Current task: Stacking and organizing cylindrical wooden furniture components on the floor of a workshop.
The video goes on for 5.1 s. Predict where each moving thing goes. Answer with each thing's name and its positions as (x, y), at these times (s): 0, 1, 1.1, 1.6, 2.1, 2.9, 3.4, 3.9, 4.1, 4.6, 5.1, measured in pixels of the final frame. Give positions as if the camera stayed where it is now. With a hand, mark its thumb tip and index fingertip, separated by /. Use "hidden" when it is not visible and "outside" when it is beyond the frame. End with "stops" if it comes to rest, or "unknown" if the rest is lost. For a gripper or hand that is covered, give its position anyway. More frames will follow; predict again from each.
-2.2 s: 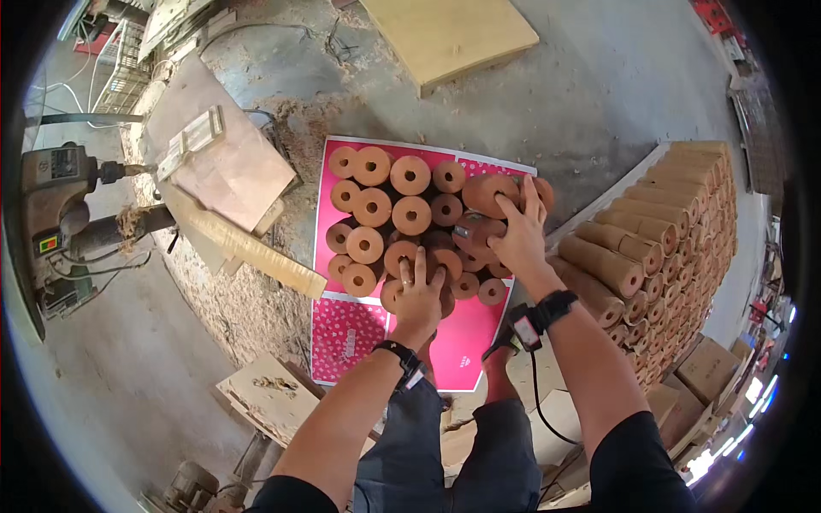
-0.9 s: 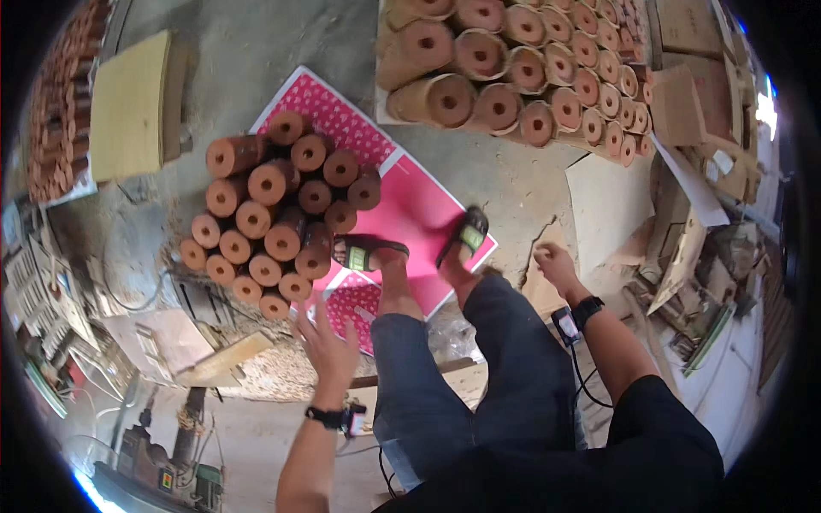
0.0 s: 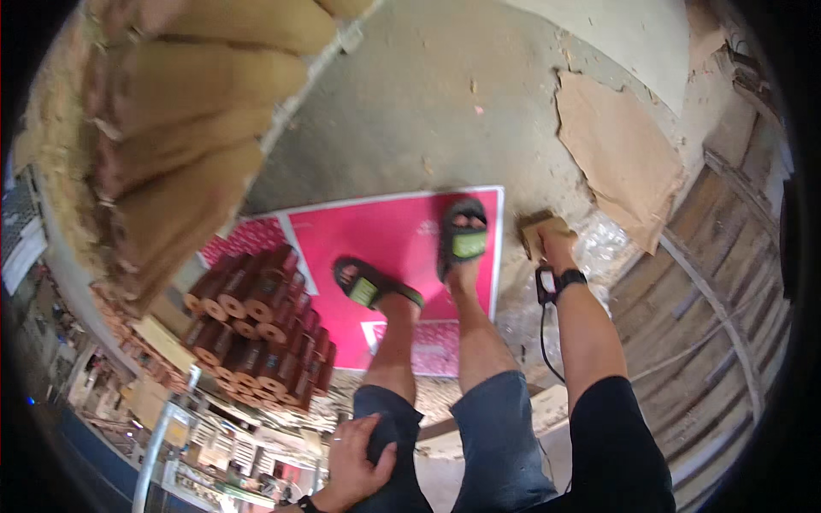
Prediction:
paper-wrapped wooden cylinder: (544, 233) hidden outside outside outside stops
left hand: (392, 448)/(376, 419) (443, 268)/(359, 204) (440, 232)/(351, 172) (579, 44)/(462, 59) unknown
right hand: (529, 226)/(544, 223) outside outside outside unknown

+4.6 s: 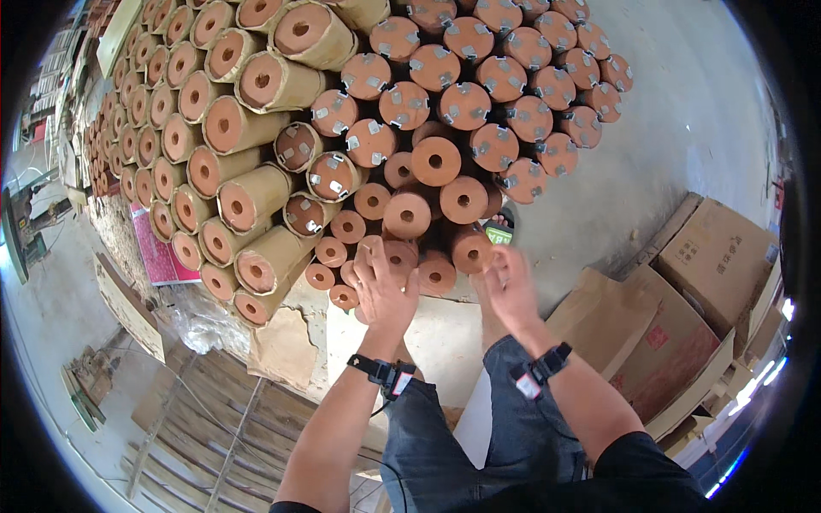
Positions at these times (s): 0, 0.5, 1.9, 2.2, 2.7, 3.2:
bunch of brown wooden cylinders: (385, 267) (405, 261) (412, 256) (417, 253) (417, 244) (419, 237)
left hand: (416, 273)/(379, 240) (448, 274)/(425, 239) (425, 278)/(441, 236) (440, 275)/(448, 235) (427, 274)/(453, 243) (431, 268)/(446, 249)
right hand: (480, 272)/(486, 253) (470, 242)/(479, 215) (477, 242)/(485, 226) (523, 219)/(525, 201) (504, 271)/(503, 253) (515, 223)/(534, 180)

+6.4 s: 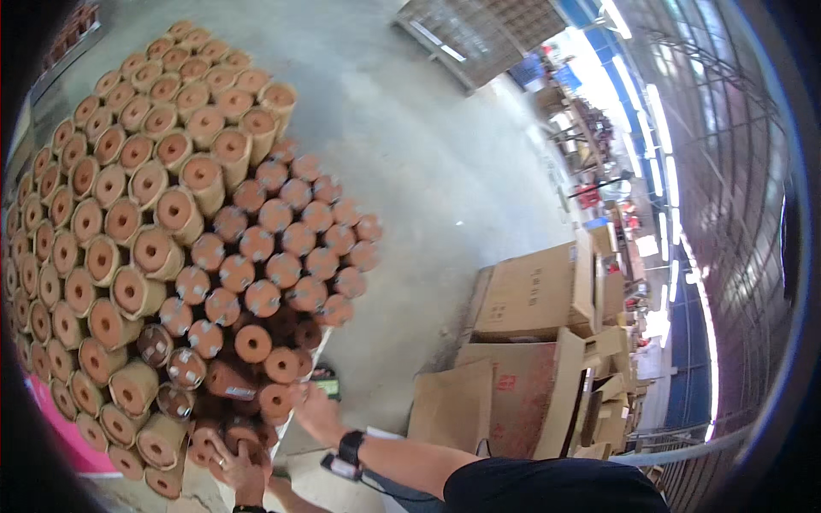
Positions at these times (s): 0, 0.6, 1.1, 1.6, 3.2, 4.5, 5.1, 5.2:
bunch of brown wooden cylinders: (227, 445) (233, 433) (234, 432) (239, 432) (243, 433) hidden hidden hidden
bunch of brown wooden cylinders: (260, 368) (263, 360) (278, 353) (261, 366) (261, 355) (513, 471) outside outside
left hand: (258, 453)/(244, 441) (260, 451)/(248, 436) (256, 452)/(247, 433) (272, 449)/(260, 431) (277, 444)/(264, 432) (134, 438)/(105, 381) (142, 500)/(116, 462) outside
right hand: (292, 396)/(297, 388) (237, 375)/(229, 361) (244, 384)/(236, 367) (293, 398)/(274, 375) (282, 365)/(263, 356) (453, 453)/(448, 433) (422, 505)/(415, 481) outside/(412, 489)

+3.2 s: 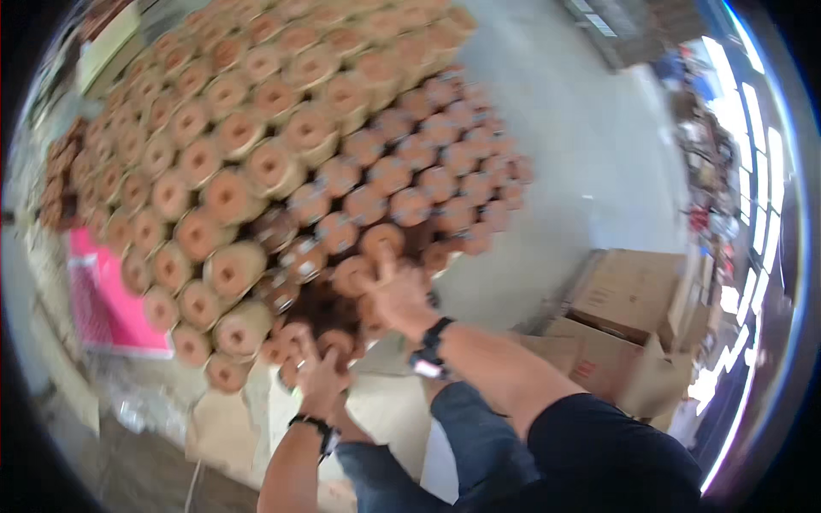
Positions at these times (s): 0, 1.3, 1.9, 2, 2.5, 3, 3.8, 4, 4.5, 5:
bunch of brown wooden cylinders: (314, 350) hidden hidden hidden outside (94, 450) (85, 213) (92, 217) stops
bunch of brown wooden cylinders: (382, 272) (529, 399) (484, 448) (479, 454) (235, 495) (61, 352) (85, 319) (87, 322) (80, 257) (55, 145)
left hand: (346, 368)/(336, 354) (213, 338)/(198, 273) (183, 404)/(168, 361) (188, 457)/(173, 430) outside (105, 461)/(92, 440) (87, 232)/(93, 208) (94, 235)/(99, 211) stops
right hand: (382, 290)/(364, 277) (512, 415)/(515, 394) (463, 461)/(468, 434) (457, 469)/(464, 442) (267, 511)/(243, 475) (89, 384)/(71, 333) (70, 358)/(73, 324) (68, 354)/(74, 323) (72, 290)/(72, 259) (57, 173)/(59, 156)

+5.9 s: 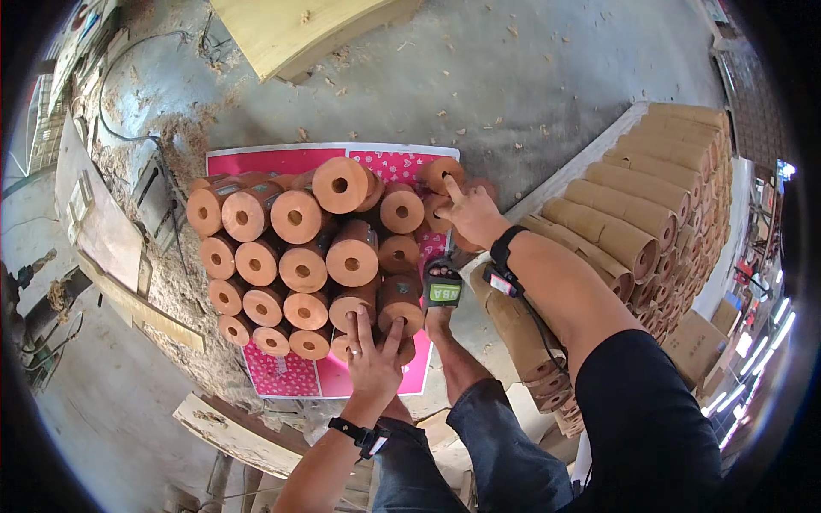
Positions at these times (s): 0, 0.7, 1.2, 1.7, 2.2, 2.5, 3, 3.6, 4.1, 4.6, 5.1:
bunch of brown wooden cylinders: (457, 203) (474, 203) (444, 207) (450, 205) (441, 231) (437, 242) stops
brown wooden cylinder with hole: (341, 185) (341, 185) (341, 185) (341, 185) (341, 185) (341, 185) (370, 199) (373, 222) (348, 222) stops
left hand: (393, 352)/(401, 320) (394, 350)/(400, 320) (395, 352)/(406, 321) (405, 422)/(380, 394) (407, 447)/(388, 421) (407, 446)/(390, 423) (404, 442)/(385, 421) (405, 435)/(386, 415) (405, 433)/(387, 412) (406, 428)/(389, 408) (408, 423)/(390, 403)
right hand: (456, 216)/(443, 213) (485, 218)/(473, 211) (449, 228)/(435, 220) (441, 156)/(440, 157) (446, 178)/(439, 186) (389, 131)/(389, 132) (359, 169)/(360, 180) (344, 180)/(356, 196) (279, 182)/(303, 185) (292, 188)/(318, 179) (315, 207)/(328, 175)

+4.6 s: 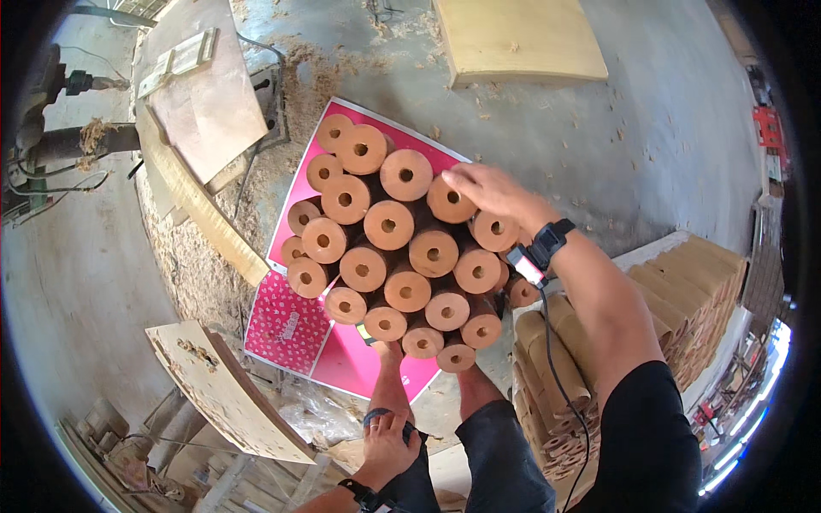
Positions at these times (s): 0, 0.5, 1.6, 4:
left hand: (415, 434)/(404, 411) (420, 430)/(406, 406) (364, 313)/(390, 307) (564, 495)/(558, 486)
right hand: (444, 176)/(451, 179) (452, 202)/(461, 180) (446, 171)/(453, 186) outside

